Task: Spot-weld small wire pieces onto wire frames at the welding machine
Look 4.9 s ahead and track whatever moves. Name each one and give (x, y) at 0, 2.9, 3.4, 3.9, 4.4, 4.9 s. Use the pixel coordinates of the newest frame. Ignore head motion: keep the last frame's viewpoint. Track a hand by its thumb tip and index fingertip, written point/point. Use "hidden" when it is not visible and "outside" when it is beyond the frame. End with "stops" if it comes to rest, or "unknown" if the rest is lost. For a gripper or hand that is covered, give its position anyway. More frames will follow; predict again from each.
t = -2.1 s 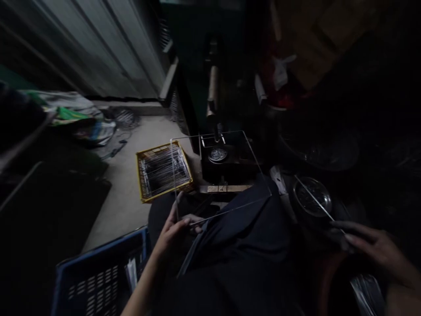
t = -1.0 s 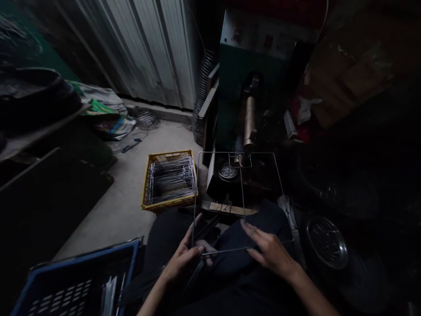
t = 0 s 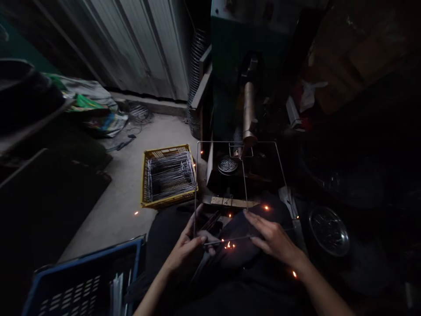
rectangular wire frame: (241, 189) hidden hidden (237, 197) (227, 190) (216, 182)
right hand: (255, 236)/(245, 211) (321, 230)/(322, 224) (333, 233)/(329, 229) (338, 223)/(336, 219) (251, 181)/(250, 185) (238, 170)/(239, 173)

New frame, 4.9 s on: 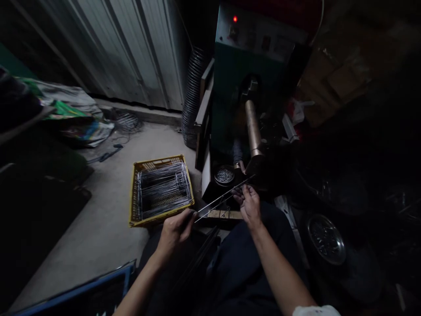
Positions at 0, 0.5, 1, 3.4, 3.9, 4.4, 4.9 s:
rectangular wire frame: (222, 198) (221, 192) (223, 191) hidden (230, 197) (237, 201) (240, 202)
left hand: (195, 217)/(195, 221) (197, 210)/(196, 215) (200, 205)/(199, 211) unknown
right hand: (244, 185)/(243, 187) (244, 178)/(244, 179) (247, 176)/(245, 179) (335, 241)/(332, 237) (326, 245)/(324, 242) (339, 239)/(338, 237) (338, 237)/(337, 234)

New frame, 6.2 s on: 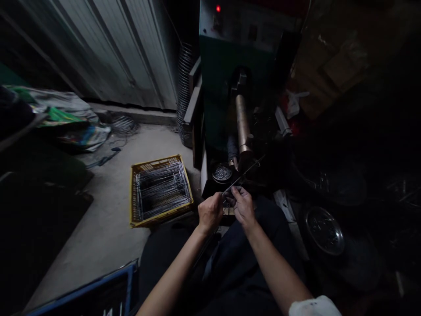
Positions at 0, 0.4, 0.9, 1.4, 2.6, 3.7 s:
rectangular wire frame: (238, 181) (240, 177) (239, 175) (240, 174) (242, 170) (246, 167)
left hand: (221, 196)/(222, 198) (222, 195)/(224, 196) (222, 193)/(223, 194) (222, 194)/(223, 194) (228, 188)/(230, 189) (230, 180)/(231, 185)
right hand: (233, 187)/(233, 189) (234, 186)/(235, 188) (234, 185)/(233, 186) (238, 183)/(239, 186) (240, 178)/(239, 178) (244, 173)/(243, 177)

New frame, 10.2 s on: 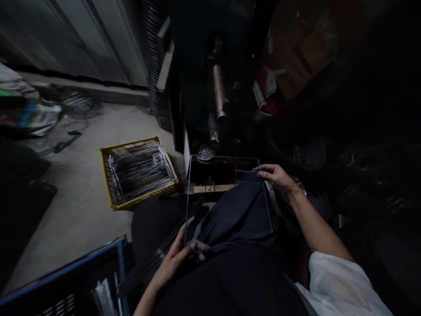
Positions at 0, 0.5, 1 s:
small U-shaped wire piece: (247, 176) (229, 166) (222, 163)
left hand: (195, 239)/(192, 217) (205, 244)/(199, 219) (205, 241)/(197, 218)
right hand: (259, 171)/(254, 169) (236, 157)/(237, 162) (228, 154)/(229, 158)

